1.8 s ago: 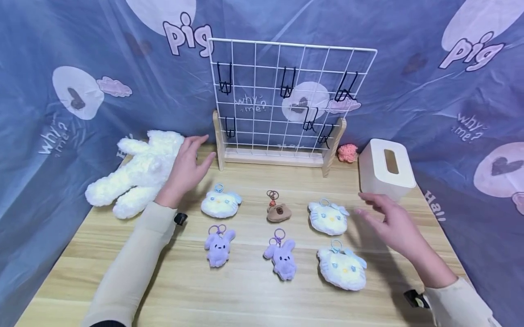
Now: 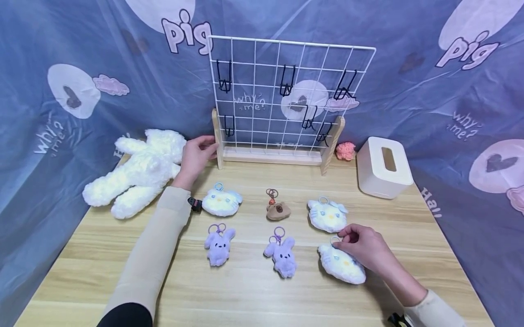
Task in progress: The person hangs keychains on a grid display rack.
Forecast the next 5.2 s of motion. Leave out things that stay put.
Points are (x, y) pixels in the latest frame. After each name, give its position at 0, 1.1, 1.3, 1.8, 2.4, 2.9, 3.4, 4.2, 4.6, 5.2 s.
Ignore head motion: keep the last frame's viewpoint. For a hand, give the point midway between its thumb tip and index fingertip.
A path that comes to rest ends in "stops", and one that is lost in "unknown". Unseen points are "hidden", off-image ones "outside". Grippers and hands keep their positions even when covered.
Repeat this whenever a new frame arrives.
white plush cat-face keychain: (341, 264) (343, 266) (342, 267) (342, 268) (340, 271) (342, 264) (344, 238) (339, 217) (345, 205) (347, 193)
right hand: (343, 244) (345, 248) (345, 246) (348, 242) (352, 243) (357, 241) (363, 229) (365, 201) (372, 187) (369, 170)

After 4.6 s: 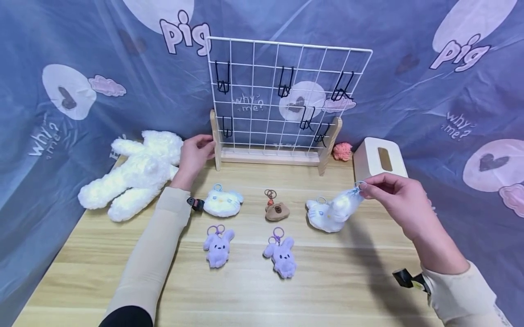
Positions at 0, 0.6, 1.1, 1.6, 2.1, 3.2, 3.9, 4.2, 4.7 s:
white plush cat-face keychain: (343, 205) (345, 193) (336, 184) (326, 176) (320, 169) (315, 163) stops
right hand: (370, 186) (367, 170) (356, 163) (345, 155) (339, 149) (333, 143) stops

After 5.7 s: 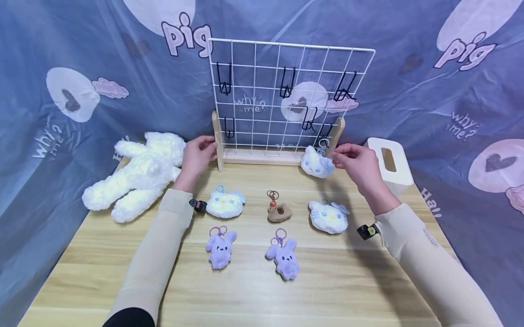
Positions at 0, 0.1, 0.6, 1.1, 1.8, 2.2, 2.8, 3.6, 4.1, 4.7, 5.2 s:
right hand: (340, 152) (339, 156) (323, 178) (308, 196) (296, 218) (290, 225) (287, 233) (286, 236) stops

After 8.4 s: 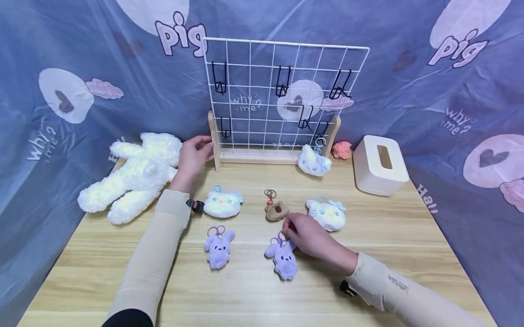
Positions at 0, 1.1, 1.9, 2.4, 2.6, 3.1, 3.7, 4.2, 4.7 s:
purple plush bunny keychain: (283, 260) (286, 241) (286, 219) (289, 210) (291, 205) (298, 190) (303, 169) (302, 157) (303, 149)
right hand: (290, 233) (296, 219) (300, 208) (304, 197) (307, 191) (315, 174) (322, 154) (322, 139) (323, 130)

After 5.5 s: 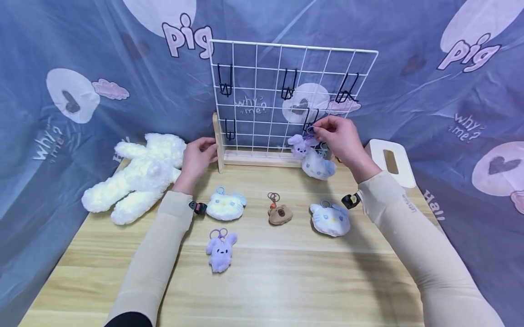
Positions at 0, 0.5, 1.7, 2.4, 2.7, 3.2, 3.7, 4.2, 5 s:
right hand: (321, 128) (321, 126) (326, 126) (325, 133) (319, 137) (301, 155) (268, 183) (244, 201) (217, 229)

